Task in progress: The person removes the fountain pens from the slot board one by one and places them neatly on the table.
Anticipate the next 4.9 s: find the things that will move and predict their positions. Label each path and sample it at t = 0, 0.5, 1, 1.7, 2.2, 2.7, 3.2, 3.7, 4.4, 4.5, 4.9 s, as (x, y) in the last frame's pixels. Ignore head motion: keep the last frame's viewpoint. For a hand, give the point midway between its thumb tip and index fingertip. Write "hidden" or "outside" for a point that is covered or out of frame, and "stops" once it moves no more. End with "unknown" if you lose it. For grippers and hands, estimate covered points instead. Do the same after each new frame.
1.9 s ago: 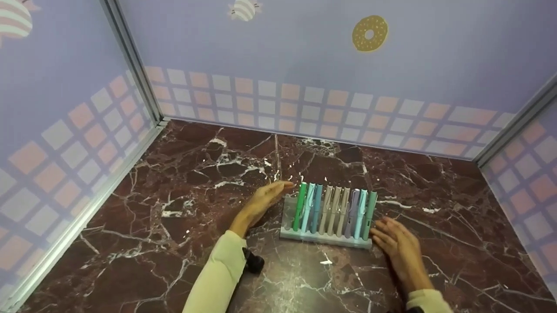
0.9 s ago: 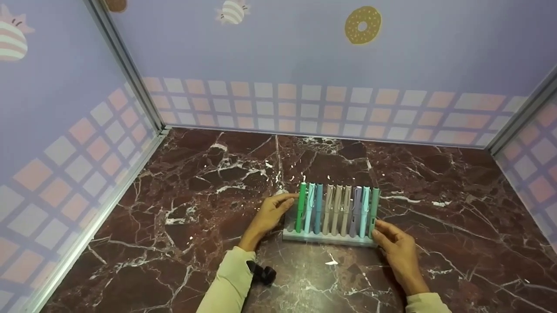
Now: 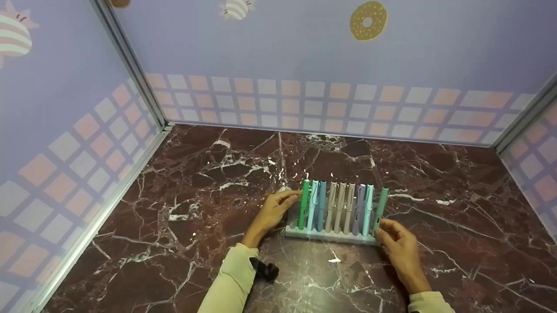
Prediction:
sage green fountain pen: (379, 211) (391, 213) (399, 216) (404, 221) (407, 222) (415, 224) (420, 226) (420, 227) (418, 233) stops
right hand: (374, 221) (381, 220) (390, 219) (396, 222) (399, 223) (406, 225) (412, 226) (412, 227) (410, 232) stops

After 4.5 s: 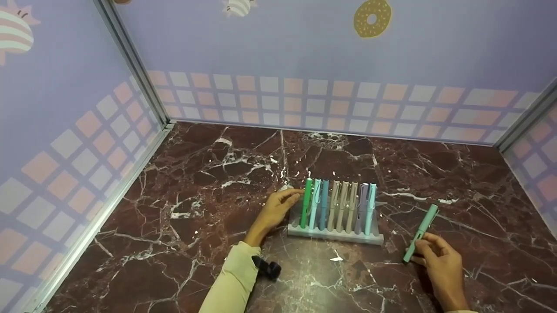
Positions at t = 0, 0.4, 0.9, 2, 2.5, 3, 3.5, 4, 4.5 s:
sage green fountain pen: (420, 233) (419, 236) (415, 242) (404, 255) (396, 262) (391, 269) (386, 275) (379, 275) (367, 273)
right hand: (412, 232) (411, 235) (407, 241) (397, 254) (391, 261) (386, 268) (379, 274) (373, 273) (362, 272)

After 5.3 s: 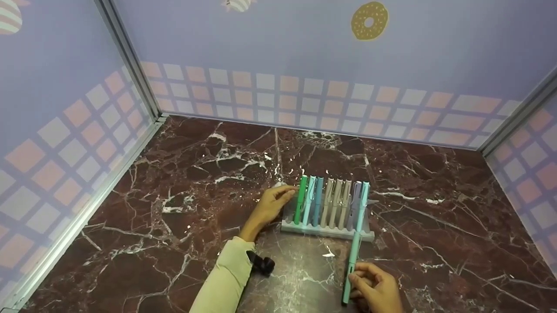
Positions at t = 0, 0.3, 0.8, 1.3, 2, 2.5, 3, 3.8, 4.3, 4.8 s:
sage green fountain pen: (352, 267) (344, 269) (340, 268) (337, 267) (332, 267) (326, 265) (323, 263) (310, 259) (298, 258) (287, 258)
right hand: (346, 267) (339, 268) (336, 268) (331, 268) (327, 267) (322, 264) (318, 263) (304, 259) (293, 259) (282, 260)

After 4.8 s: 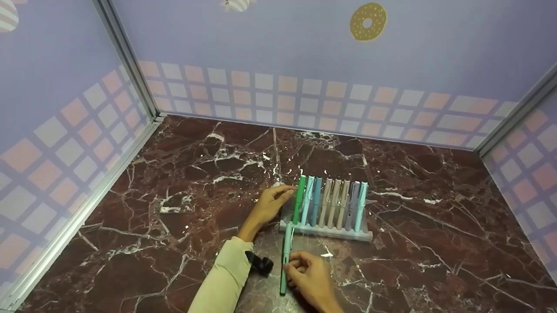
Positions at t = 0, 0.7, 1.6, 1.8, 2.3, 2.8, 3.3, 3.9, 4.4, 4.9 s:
right hand: (281, 260) (272, 264) (272, 261) (273, 261) (275, 258) (287, 256) (327, 240) (359, 223) (359, 214) (354, 218)

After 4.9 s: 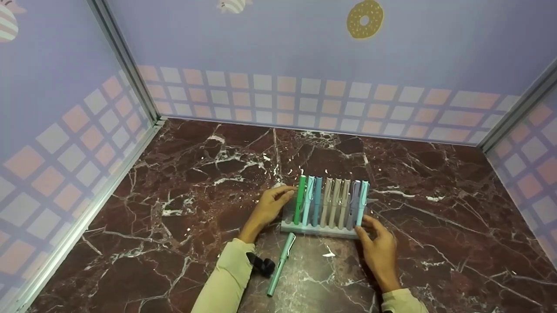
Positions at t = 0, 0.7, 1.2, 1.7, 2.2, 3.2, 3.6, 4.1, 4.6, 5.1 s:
light blue fountain pen: (362, 205) (366, 206) (377, 207) (397, 210) (395, 214) (388, 230) (373, 231) (357, 231) (343, 230) (323, 229)
right hand: (356, 217) (359, 217) (368, 216) (386, 218) (385, 222) (376, 239) (362, 240) (348, 239) (334, 238) (317, 238)

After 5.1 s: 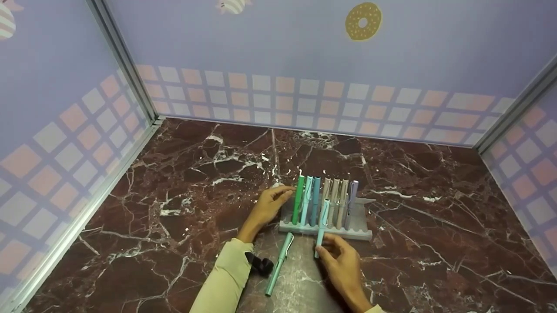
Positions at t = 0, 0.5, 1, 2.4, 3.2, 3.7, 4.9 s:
light blue fountain pen: (321, 229) (311, 228) (312, 235) (296, 266) (297, 269) (287, 269) (287, 269)
right hand: (315, 237) (303, 236) (303, 246) (289, 279) (289, 279) (289, 275) (335, 219)

